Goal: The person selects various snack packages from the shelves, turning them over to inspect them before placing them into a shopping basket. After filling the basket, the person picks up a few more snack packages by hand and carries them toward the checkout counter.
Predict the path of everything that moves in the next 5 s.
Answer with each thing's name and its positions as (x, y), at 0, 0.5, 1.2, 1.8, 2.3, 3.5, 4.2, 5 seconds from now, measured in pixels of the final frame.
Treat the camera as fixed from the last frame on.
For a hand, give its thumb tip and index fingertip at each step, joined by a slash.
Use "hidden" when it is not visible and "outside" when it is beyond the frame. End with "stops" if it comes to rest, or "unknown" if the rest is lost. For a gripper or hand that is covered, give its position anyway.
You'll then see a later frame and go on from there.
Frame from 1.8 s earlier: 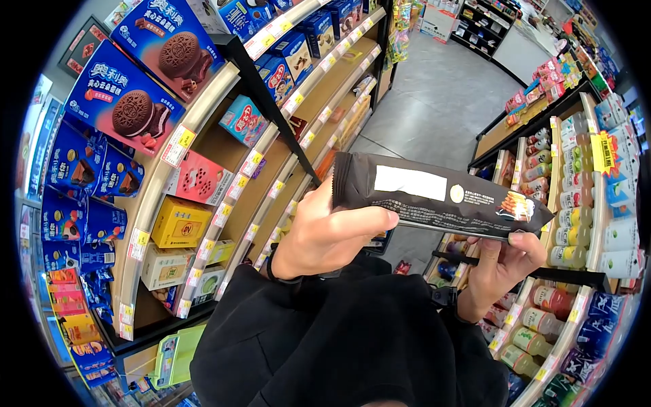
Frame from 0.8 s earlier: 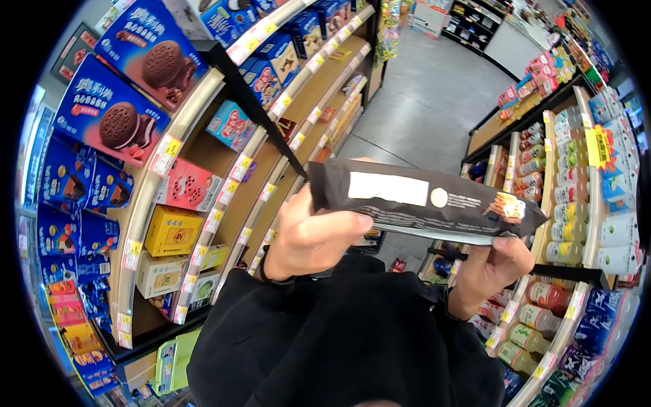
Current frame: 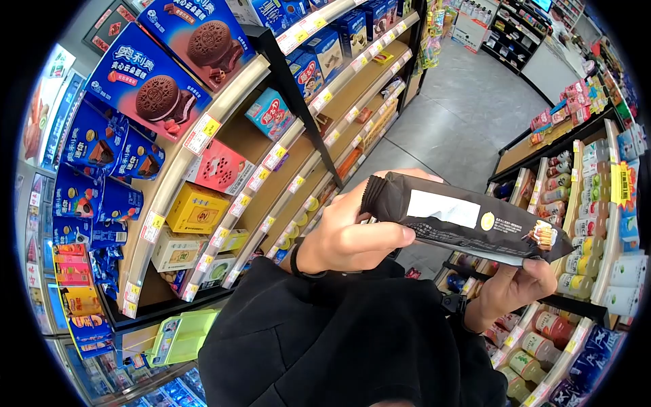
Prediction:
black Franzzi chocolate cookie pack: (463, 218) (455, 214) (343, 199) (325, 196) (301, 172) hidden hidden hidden
black Franzzi cookie pack with yellow print: hidden hidden (411, 207) (411, 207) (411, 207) (412, 202) (395, 195) (395, 187)
left hand: (414, 230)/(410, 226) (408, 224)/(401, 217) (342, 202)/(338, 198) (323, 201)/(324, 202) (298, 168)/(290, 172) (352, 223)/(354, 224) (387, 195)/(381, 187) (376, 200)/(369, 189)
right hand: (515, 250)/(529, 265) (499, 244)/(522, 257) (354, 214)/(350, 207) (333, 201)/(333, 193) (353, 216)/(352, 213) (405, 210)/(417, 208) (402, 202)/(393, 205) (390, 193)/(392, 188)

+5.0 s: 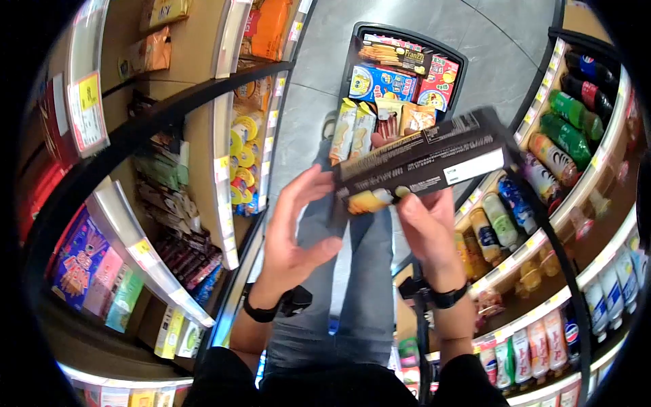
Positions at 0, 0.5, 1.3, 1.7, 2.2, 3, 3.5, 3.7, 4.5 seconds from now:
black Franzzi cookie pack with yellow print: (422, 163) (358, 183) (235, 183) (158, 158) hidden hidden hidden hidden hidden
black Franzzi cookie pack with yellow print: (393, 55) (393, 55) (393, 55) (393, 55) (393, 55) (397, 73) (355, 149) (357, 146) (295, 171)
left hand: (347, 241)/(314, 165) (305, 218)/(274, 176) (259, 242)/(259, 224) (156, 179)/(165, 170) (153, 160)/(163, 158) (315, 178)/(318, 169) (351, 179)/(329, 128) (352, 178)/(333, 133) (283, 167)/(300, 136)
right hand: (399, 200)/(405, 134) (339, 207)/(360, 149) (242, 230)/(252, 186) (241, 220)/(232, 199) (409, 108)/(411, 93) (425, 97)/(424, 96) (427, 178)/(390, 173) (424, 174)/(381, 183) (370, 213)/(396, 200)

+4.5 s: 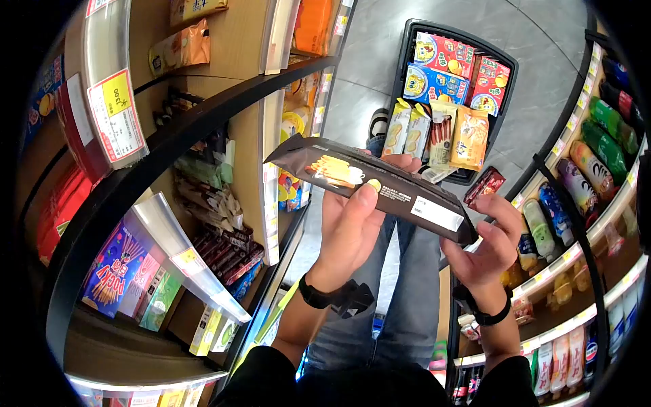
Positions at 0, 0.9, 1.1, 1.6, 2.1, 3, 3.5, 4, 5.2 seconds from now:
black Franzzi cookie pack with yellow print: (371, 187) (308, 204) (230, 186) (204, 149) stops
cream cookie pack with chocolate picture: (441, 133) (441, 133) (441, 133) (441, 133) (441, 133) (441, 139) (456, 157) (425, 245) (209, 199)
left hand: (366, 187)/(378, 150) (275, 216)/(294, 191) (230, 220)/(226, 199) (212, 167)/(192, 163) (224, 177)/(201, 169) (394, 216)/(401, 205) (410, 215)/(413, 205) (440, 265)/(445, 219) (234, 233)/(210, 223)
right hand: (443, 234)/(474, 226) (349, 241)/(351, 209) (253, 213)/(260, 186) (219, 180)/(217, 147) (426, 196)/(424, 188) (430, 171)/(440, 173) (446, 187)/(454, 185) (456, 288)/(461, 292) (229, 223)/(221, 205)

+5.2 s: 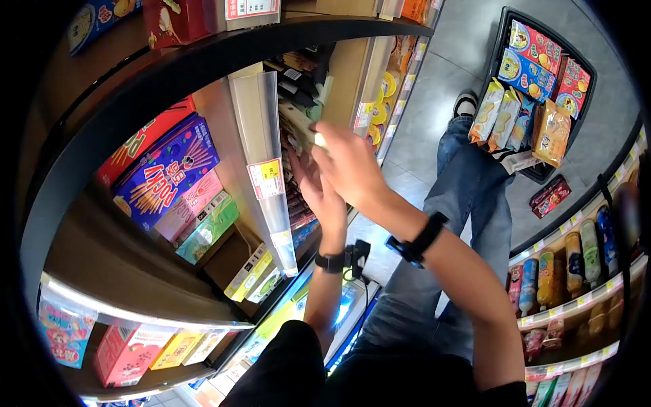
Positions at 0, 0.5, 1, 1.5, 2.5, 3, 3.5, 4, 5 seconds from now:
cream cookie pack with chocolate picture: (301, 124) (306, 128) (285, 113) stops
white and red Chips Ahoy cookie pack: (520, 161) (520, 161) (520, 161) (520, 161) (513, 185) (495, 204) (441, 247) (416, 265) (428, 255)
left hand: (323, 164)/(295, 151) (299, 124)/(291, 126) (397, 149)/(393, 137) (497, 172)/(493, 174) (503, 199)/(496, 184) (461, 207)/(462, 186) (396, 243)/(389, 225) (392, 259)/(399, 220) (383, 249)/(425, 221)
right hand: (323, 149)/(318, 128) (322, 149)/(314, 127) (506, 191)/(504, 181) (523, 183)/(530, 178) (545, 182)/(538, 183) (515, 225)/(524, 207) (495, 274)/(513, 242) (451, 294)/(453, 296) (416, 300)/(432, 260)

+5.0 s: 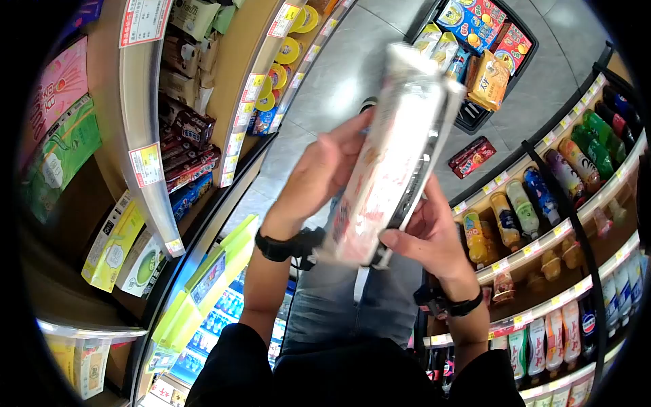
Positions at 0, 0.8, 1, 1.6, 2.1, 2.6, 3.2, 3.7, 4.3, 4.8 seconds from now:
white and red Chips Ahoy cookie pack: (392, 158) (412, 170) (395, 132) (202, 152) (196, 111) (196, 104) (196, 104) hidden hidden hidden
black shopping basket with snacks: (476, 56) (476, 56) (476, 56) (476, 56) (476, 56) (476, 56) (476, 56) (467, 51) (486, 3) outside
left hand: (324, 132)/(375, 115) (348, 196)/(348, 152) (340, 180)/(332, 144) (191, 159)/(199, 148) (171, 118)/(165, 116) (181, 113)/(178, 109) (382, 139)/(381, 132) (419, 97)/(415, 86) (447, 42)/(426, 21) (460, 12)/outside
right hand: (384, 237)/(399, 166) (368, 210)/(394, 170) (364, 191)/(390, 157) (291, 196)/(287, 174) (309, 199)/(305, 186) (322, 196)/(316, 183) (460, 178)/(460, 170) (472, 128)/(477, 118) (504, 77)/(509, 72) (510, 62)/(517, 60)

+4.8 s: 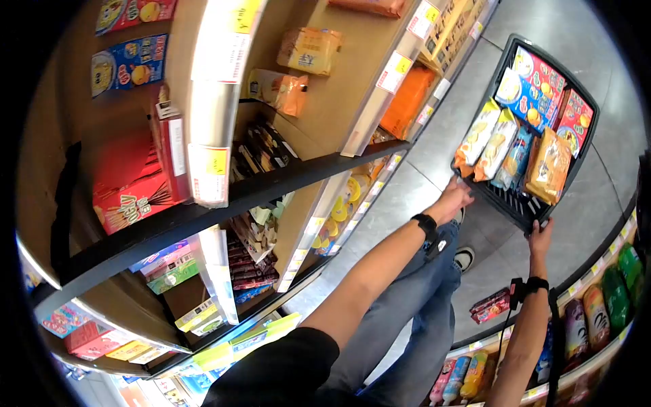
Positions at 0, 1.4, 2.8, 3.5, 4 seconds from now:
black shopping basket with snacks: (529, 132) (507, 106) stops
bunch of dark red snack packs: (491, 305) (502, 304) outside hidden hidden
left hand: (468, 199)/(460, 171) (418, 250)/(417, 244) unknown
right hand: (537, 221)/(547, 215) (500, 301)/(516, 306) outside unknown

